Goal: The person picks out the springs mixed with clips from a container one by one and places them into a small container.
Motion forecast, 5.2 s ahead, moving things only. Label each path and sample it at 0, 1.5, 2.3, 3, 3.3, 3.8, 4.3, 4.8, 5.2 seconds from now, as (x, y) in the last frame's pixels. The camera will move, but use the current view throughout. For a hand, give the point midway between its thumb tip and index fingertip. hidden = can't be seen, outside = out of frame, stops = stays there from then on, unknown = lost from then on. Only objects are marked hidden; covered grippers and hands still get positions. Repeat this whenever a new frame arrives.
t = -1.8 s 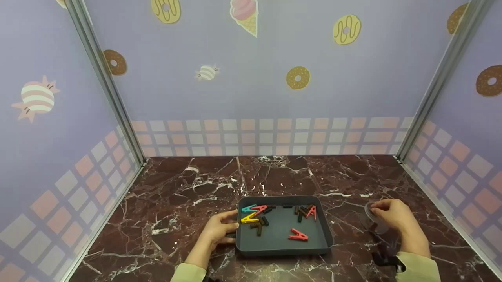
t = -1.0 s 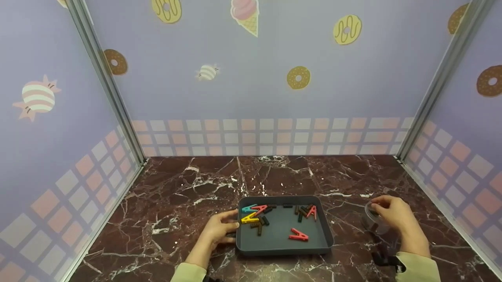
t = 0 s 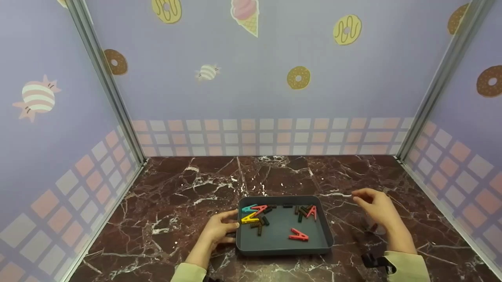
small dark coil spring: (300, 218) (300, 218) (298, 217) (297, 216) (298, 216) (305, 215) (322, 208) (346, 202) (367, 201)
right hand: (349, 193) (303, 205) (296, 216) (295, 214) (295, 214) (303, 212) (319, 205) (344, 199) (363, 199)

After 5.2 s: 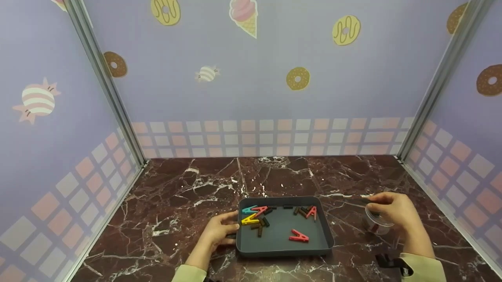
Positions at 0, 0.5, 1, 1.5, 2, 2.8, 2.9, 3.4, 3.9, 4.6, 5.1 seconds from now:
small dark coil spring: (367, 201) (378, 207) (375, 212) stops
right hand: (364, 200) (377, 206) (373, 209) (374, 200) (362, 197) (326, 199) (322, 199) (300, 201) (274, 215) (258, 228) (256, 229)

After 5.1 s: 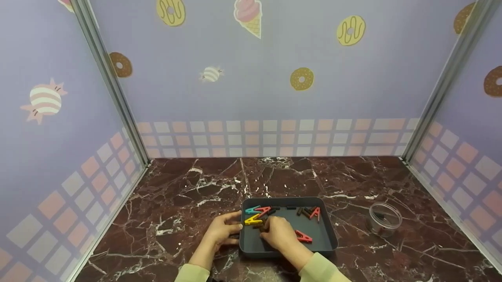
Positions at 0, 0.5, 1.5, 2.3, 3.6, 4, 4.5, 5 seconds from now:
small dark coil spring: (262, 230) (263, 231) (285, 227) (314, 211) (380, 207) (378, 213) hidden hidden
right hand: (259, 230) (261, 229) (282, 224) (311, 208) (377, 205) (376, 211) (377, 205) (374, 200)

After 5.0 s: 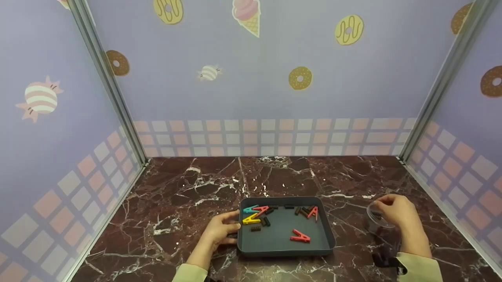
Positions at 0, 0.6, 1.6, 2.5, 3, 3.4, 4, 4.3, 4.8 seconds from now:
right hand: (372, 199) (361, 193) (333, 192) (294, 199) (270, 208) (259, 215) (253, 223) stops

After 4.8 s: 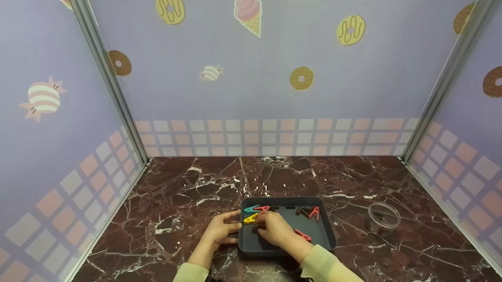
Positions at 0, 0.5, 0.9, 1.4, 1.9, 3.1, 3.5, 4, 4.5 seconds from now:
small dark coil spring: (256, 227) (266, 223) (284, 218) (303, 213) (327, 207) (377, 212) hidden hidden hidden
right hand: (254, 224) (263, 220) (279, 215) (300, 210) (325, 204) (376, 208) (373, 204) (371, 200) (365, 197)

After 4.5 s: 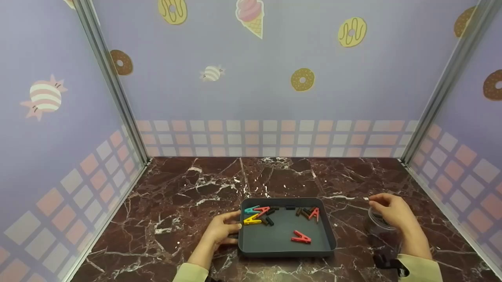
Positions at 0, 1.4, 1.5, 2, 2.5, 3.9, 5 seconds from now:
small dark coil spring: (271, 221) (271, 221) (271, 221) (271, 221) (271, 221) (270, 220) (290, 214)
right hand: (365, 198) (331, 188) (328, 188) (305, 194) (282, 205) (268, 217) (287, 213)

